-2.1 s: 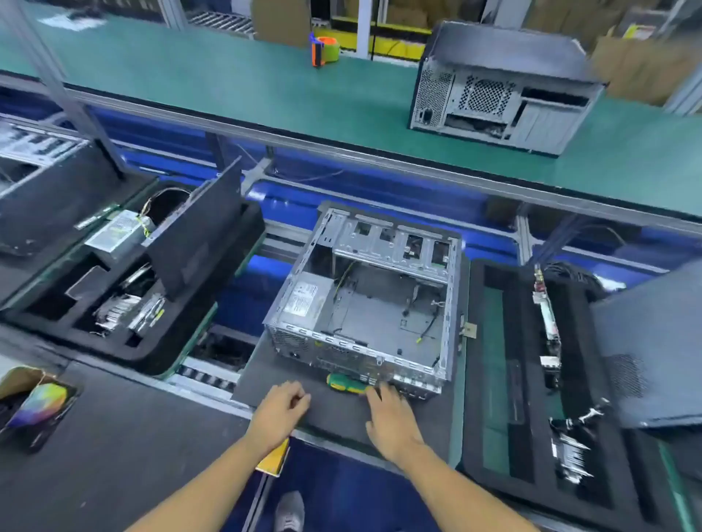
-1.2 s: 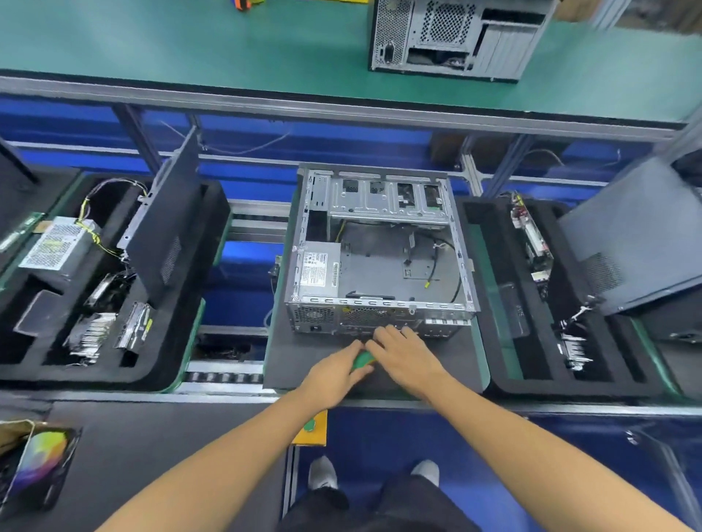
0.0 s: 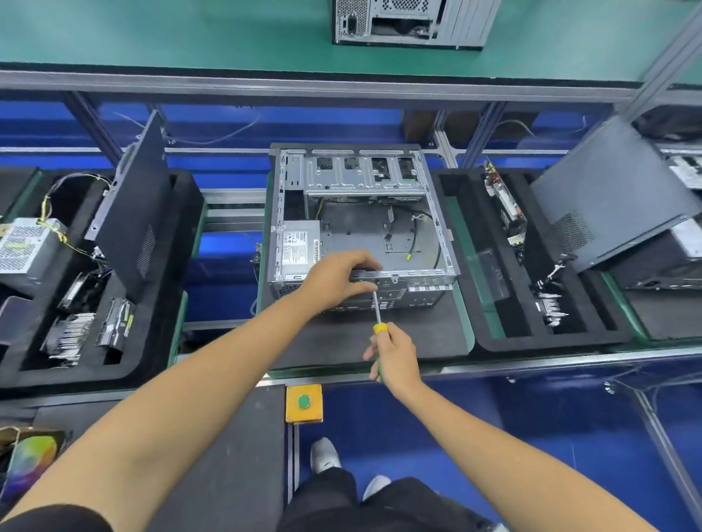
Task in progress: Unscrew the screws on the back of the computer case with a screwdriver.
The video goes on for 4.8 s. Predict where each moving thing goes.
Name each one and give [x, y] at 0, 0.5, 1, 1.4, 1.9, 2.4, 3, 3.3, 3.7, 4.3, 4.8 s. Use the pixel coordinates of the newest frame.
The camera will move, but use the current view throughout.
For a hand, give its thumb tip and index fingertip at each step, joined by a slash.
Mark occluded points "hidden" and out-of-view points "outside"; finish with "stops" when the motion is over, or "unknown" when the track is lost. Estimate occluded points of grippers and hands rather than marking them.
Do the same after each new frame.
left hand: [376, 289]/[378, 268] [375, 293]/[368, 280] [380, 291]/[368, 280] [377, 293]/[369, 280] [377, 293]/[368, 281] [375, 293]/[367, 279] [383, 299]/[367, 312] [383, 297]/[386, 314] [384, 300]/[380, 302] [386, 299]/[385, 302] [389, 300]/[378, 294]
right hand: [380, 329]/[372, 344] [384, 328]/[376, 343] [388, 328]/[380, 343] [385, 330]/[378, 344] [385, 333]/[379, 344] [380, 338]/[374, 344] [379, 328]/[375, 337] [378, 326]/[368, 337] [378, 341]/[367, 357] [381, 339]/[365, 348] [382, 339]/[376, 348]

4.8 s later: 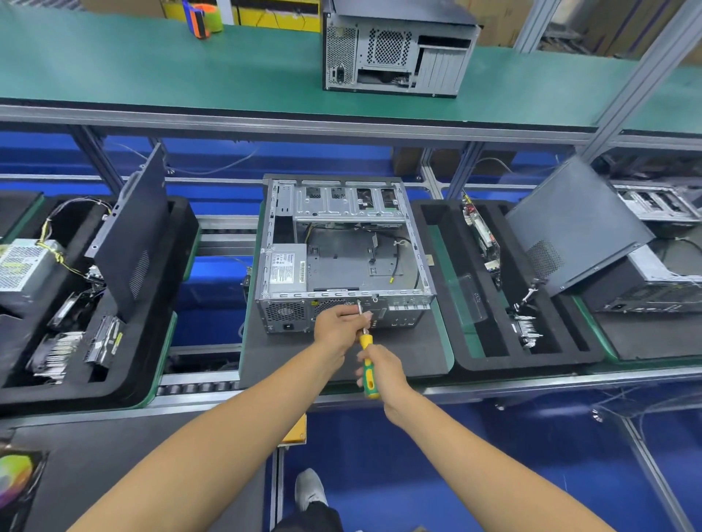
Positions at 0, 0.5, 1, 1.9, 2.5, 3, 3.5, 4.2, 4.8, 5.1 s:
left hand: [370, 317]/[360, 312] [368, 317]/[366, 313] [380, 333]/[374, 333] [373, 334]/[362, 333] [362, 335]/[366, 333] [374, 340]/[370, 331] [376, 340]/[374, 329] [363, 336]/[370, 329] [368, 337]/[366, 331] [367, 331]/[369, 330]
right hand: [363, 354]/[357, 363] [366, 354]/[353, 361] [366, 352]/[361, 359] [354, 357]/[354, 368] [364, 362]/[352, 366] [364, 360]/[350, 370] [366, 359]/[370, 367] [364, 357]/[352, 362] stops

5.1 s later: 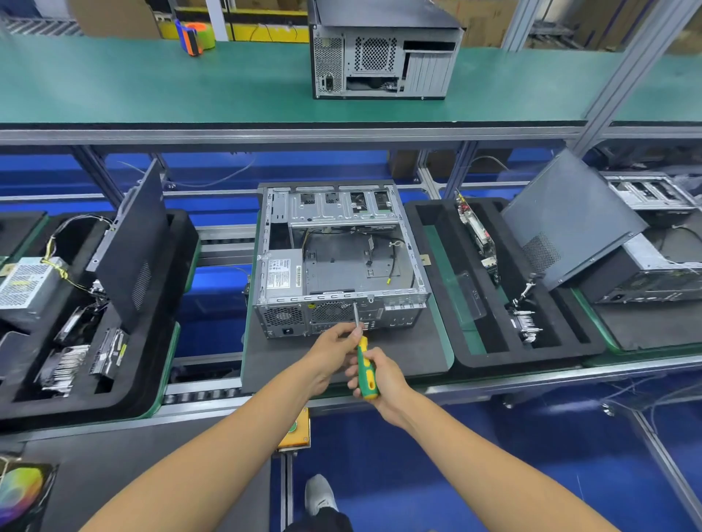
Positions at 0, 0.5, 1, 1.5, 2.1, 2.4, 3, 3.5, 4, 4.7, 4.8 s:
left hand: [363, 332]/[365, 330] [366, 337]/[361, 335] [364, 334]/[364, 331] [363, 337]/[365, 337] [368, 335]/[369, 332] [363, 338]/[370, 332] [364, 335]/[362, 341] [370, 334]/[363, 340] [363, 339]/[369, 337] [359, 302]/[361, 307] [359, 303]/[361, 308]
right hand: [362, 355]/[348, 364] [363, 355]/[348, 364] [358, 359]/[352, 365] [367, 355]/[347, 366] [358, 357]/[348, 362] [367, 356]/[346, 367] [361, 357]/[349, 364] [359, 358]/[346, 362] [369, 358]/[353, 365] [362, 364]/[366, 362] [364, 361]/[363, 360]

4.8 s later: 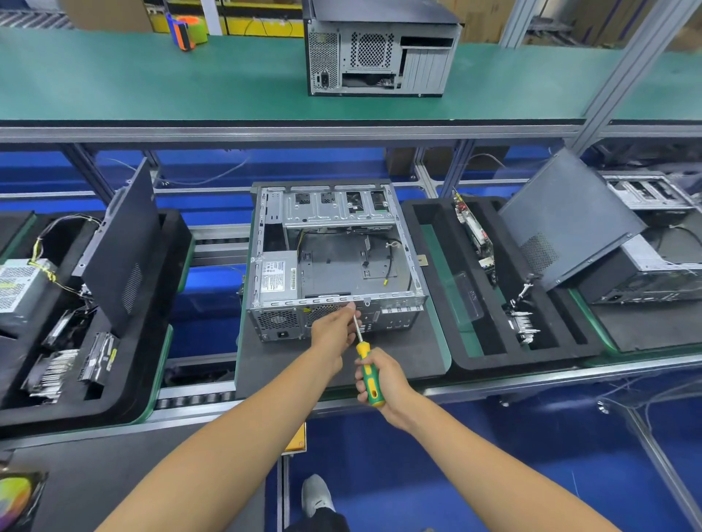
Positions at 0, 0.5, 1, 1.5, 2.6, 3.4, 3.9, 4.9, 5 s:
green and yellow screwdriver: [366, 358] [370, 361] [359, 368] [377, 374] [489, 326] [347, 369] [307, 357] stops
left hand: [355, 306]/[358, 311] [352, 310]/[357, 311] [317, 328]/[319, 327] [348, 346]/[351, 349] [461, 290]/[465, 297] [353, 365]/[355, 357] [313, 347]/[310, 331] [315, 345]/[310, 326] [314, 345]/[309, 326]
right hand: [361, 366]/[359, 365] [365, 369]/[365, 369] [355, 378]/[359, 378] [375, 386]/[376, 384] [487, 337]/[487, 336] [363, 376]/[370, 356] [329, 304]/[309, 281] [335, 301]/[312, 293] [336, 301]/[313, 293]

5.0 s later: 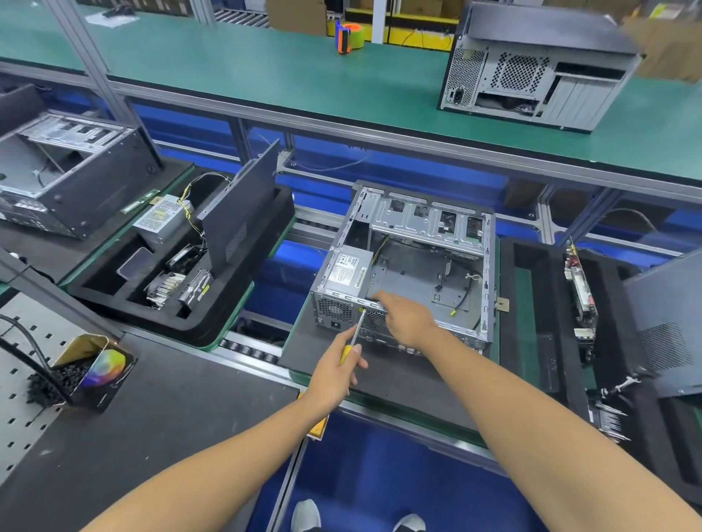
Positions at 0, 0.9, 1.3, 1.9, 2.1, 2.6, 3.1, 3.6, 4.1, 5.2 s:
left hand: [357, 345]/[359, 325] [356, 344]/[357, 326] [355, 343]/[358, 326] [356, 343]/[353, 320] [362, 346]/[339, 343] [347, 334]/[365, 356] [360, 349]/[345, 352] [343, 338]/[358, 358] [357, 349]/[346, 360] [346, 343]/[366, 359]

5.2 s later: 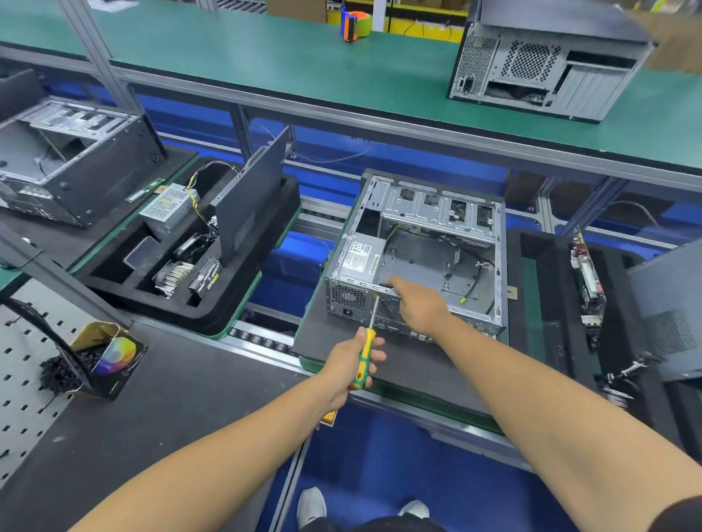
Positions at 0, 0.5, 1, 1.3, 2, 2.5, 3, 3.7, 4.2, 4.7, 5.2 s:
left hand: [362, 328]/[382, 343] [363, 327]/[373, 342] [371, 333]/[363, 345] [359, 329]/[379, 346] [365, 326]/[375, 338] [364, 330]/[372, 336] [360, 327]/[366, 332] [367, 321]/[369, 318] [372, 317]/[376, 314] [382, 303]/[377, 302] [378, 297]/[378, 303]

